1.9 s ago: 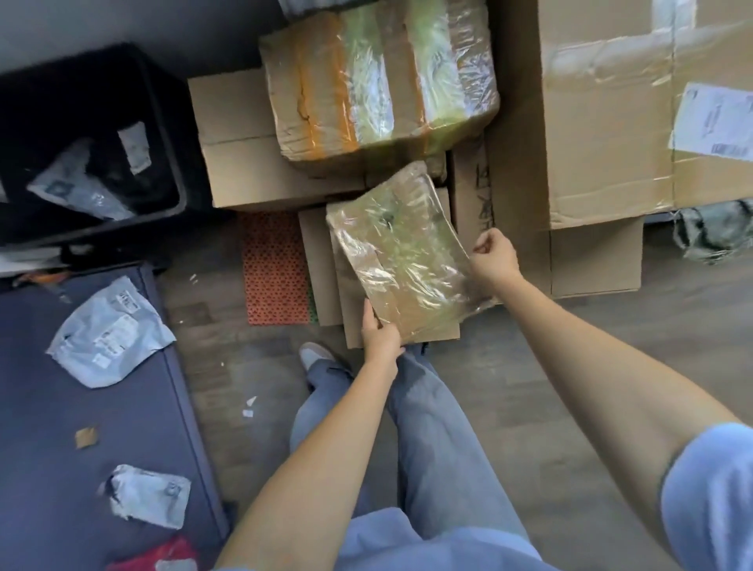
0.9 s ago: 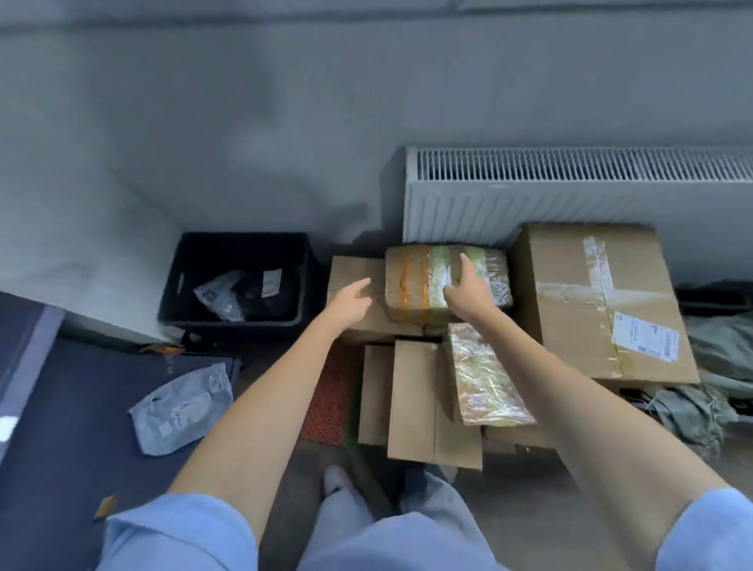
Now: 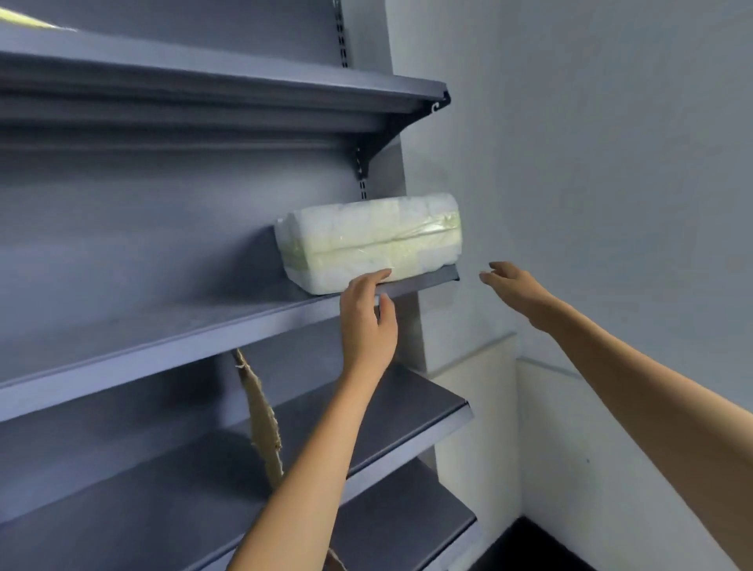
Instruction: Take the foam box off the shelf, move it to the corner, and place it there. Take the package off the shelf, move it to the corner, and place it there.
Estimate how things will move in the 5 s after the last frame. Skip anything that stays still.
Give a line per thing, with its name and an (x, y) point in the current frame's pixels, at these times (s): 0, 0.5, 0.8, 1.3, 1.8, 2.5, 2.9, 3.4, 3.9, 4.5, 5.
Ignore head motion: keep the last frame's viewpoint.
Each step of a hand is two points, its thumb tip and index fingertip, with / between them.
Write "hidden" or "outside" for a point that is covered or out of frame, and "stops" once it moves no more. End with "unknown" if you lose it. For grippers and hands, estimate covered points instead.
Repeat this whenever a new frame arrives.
white foam box: (371, 243) (376, 241) (486, 251) outside hidden hidden hidden hidden hidden hidden hidden
left hand: (381, 293)/(391, 269) (319, 231)/(288, 219) (419, 227)/(415, 231) outside unknown
right hand: (479, 275)/(488, 265) (453, 198)/(450, 220) (603, 205)/(573, 238) outside unknown

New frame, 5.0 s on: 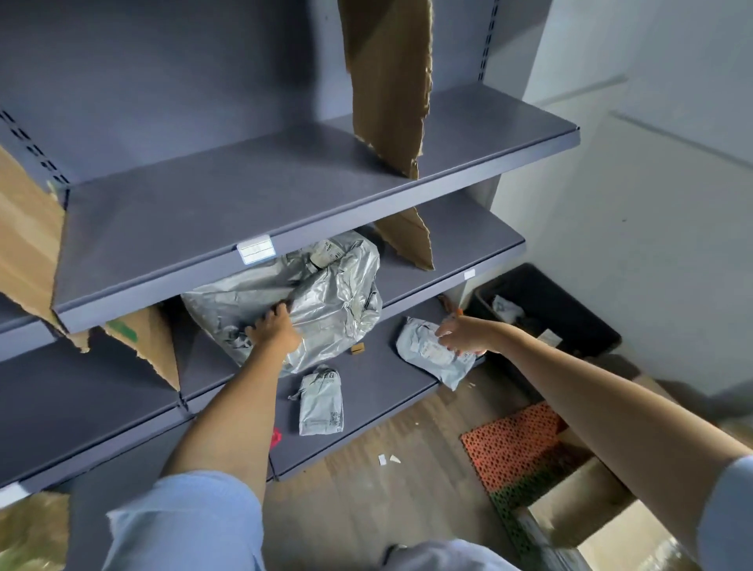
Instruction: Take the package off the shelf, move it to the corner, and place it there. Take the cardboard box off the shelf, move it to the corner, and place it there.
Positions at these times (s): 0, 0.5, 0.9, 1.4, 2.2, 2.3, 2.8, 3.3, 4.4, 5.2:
large gray plastic package: (288, 300) (316, 370) (457, 420) outside outside outside outside stops
left hand: (287, 335)/(280, 307) (368, 415)/(362, 400) (507, 479)/(500, 458) outside outside outside outside outside unknown
right hand: (446, 339)/(440, 340) (515, 392)/(509, 393) (691, 470)/(668, 466) outside outside outside outside outside outside outside

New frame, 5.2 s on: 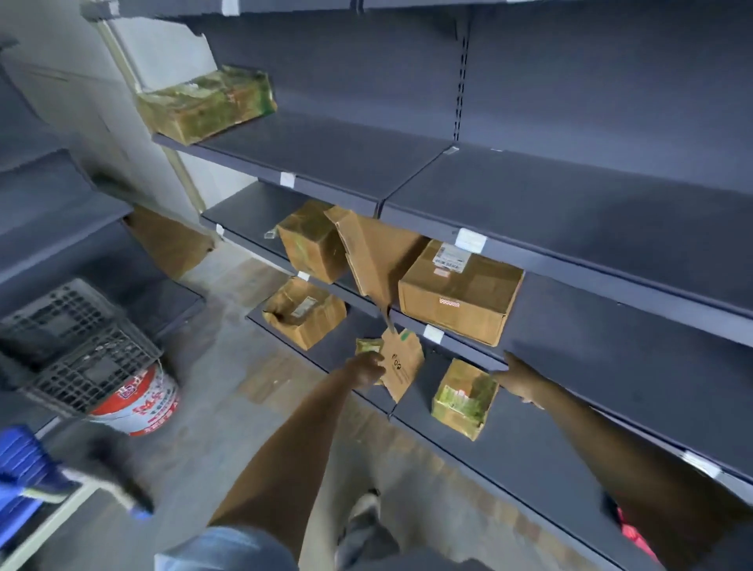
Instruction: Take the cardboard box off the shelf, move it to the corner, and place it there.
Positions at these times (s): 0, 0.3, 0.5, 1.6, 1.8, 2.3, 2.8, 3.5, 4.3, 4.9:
brown cardboard box with white label: (461, 290) (456, 293) (451, 297) outside hidden hidden hidden hidden hidden hidden
left hand: (383, 368)/(379, 359) (400, 303)/(396, 290) (412, 281)/(399, 277) outside outside unknown
right hand: (489, 369)/(504, 348) (486, 326)/(505, 318) (487, 311)/(487, 316) outside unknown

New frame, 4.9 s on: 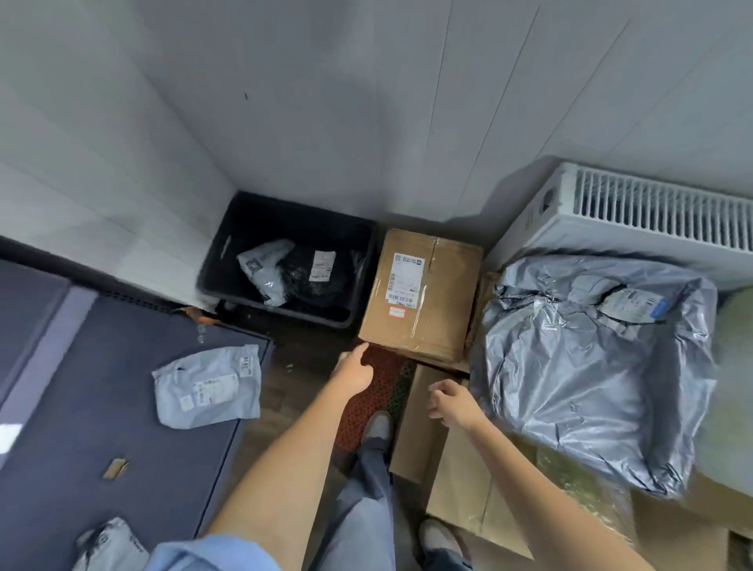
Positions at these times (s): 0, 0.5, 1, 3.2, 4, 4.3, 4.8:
left hand: (365, 365)/(364, 340) outside unknown
right hand: (437, 397)/(428, 396) outside/(374, 543) unknown

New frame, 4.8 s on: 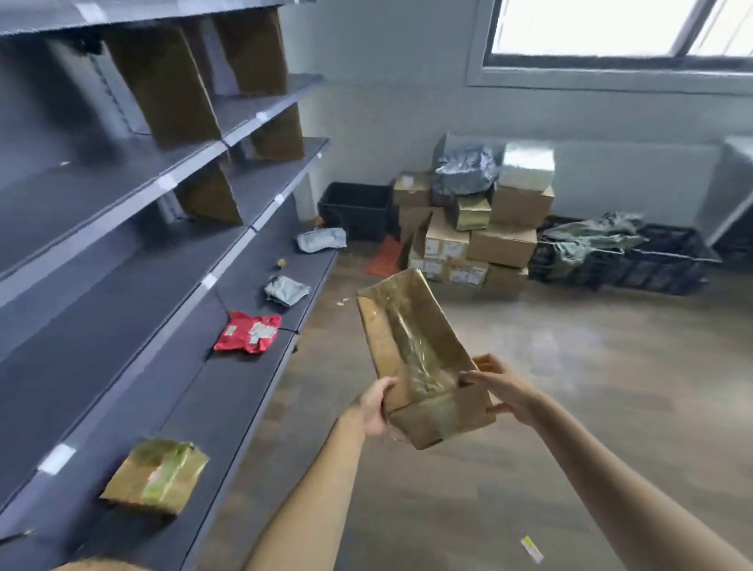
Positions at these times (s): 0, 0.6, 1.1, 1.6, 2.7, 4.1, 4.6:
long cardboard box with tape stripe: (424, 357) (456, 213) (473, 156) (526, 139) (535, 177) hidden hidden
left hand: (399, 382)/(422, 390) (427, 265)/(426, 267) (452, 208)/(453, 212) (511, 184)/(512, 185) (550, 212)/(541, 219) (506, 266)/(502, 262) (412, 347)/(398, 356)
right hand: (460, 375)/(465, 365) (466, 261)/(467, 265) (483, 200)/(484, 206) (542, 174)/(541, 183) (550, 204)/(554, 210) (499, 232)/(493, 243) (370, 279)/(369, 292)

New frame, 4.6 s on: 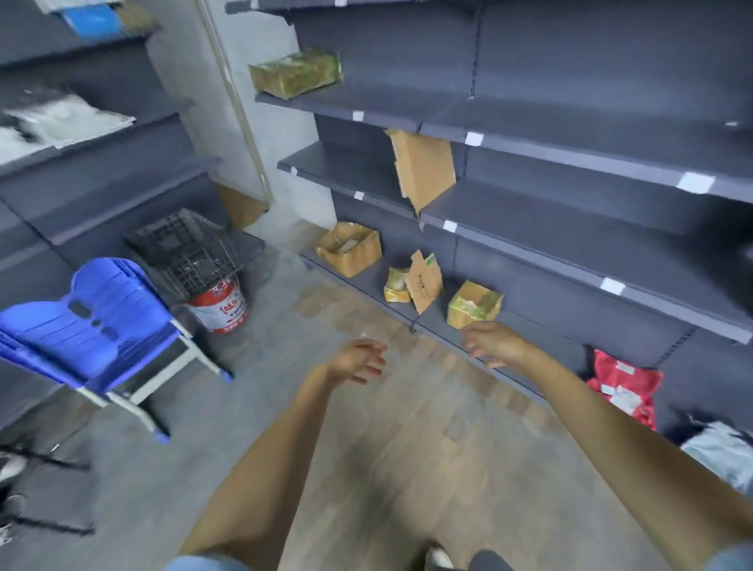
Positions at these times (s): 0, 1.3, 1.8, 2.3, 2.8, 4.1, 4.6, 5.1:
worn cardboard box with yellow-green tape: (295, 73) (295, 73) (295, 73) (293, 80) (346, 103) (593, 488) outside outside
left hand: (375, 352)/(384, 351) (228, 107)/(235, 110) (243, 73)/(245, 73) (262, 70)/(267, 78) (311, 101)/(313, 103) (621, 429)/(593, 431) outside outside
right hand: (463, 331)/(455, 336) (276, 92)/(279, 101) (282, 71)/(300, 78) (285, 71)/(294, 76) (318, 104)/(322, 107) (576, 535)/(546, 527) outside outside

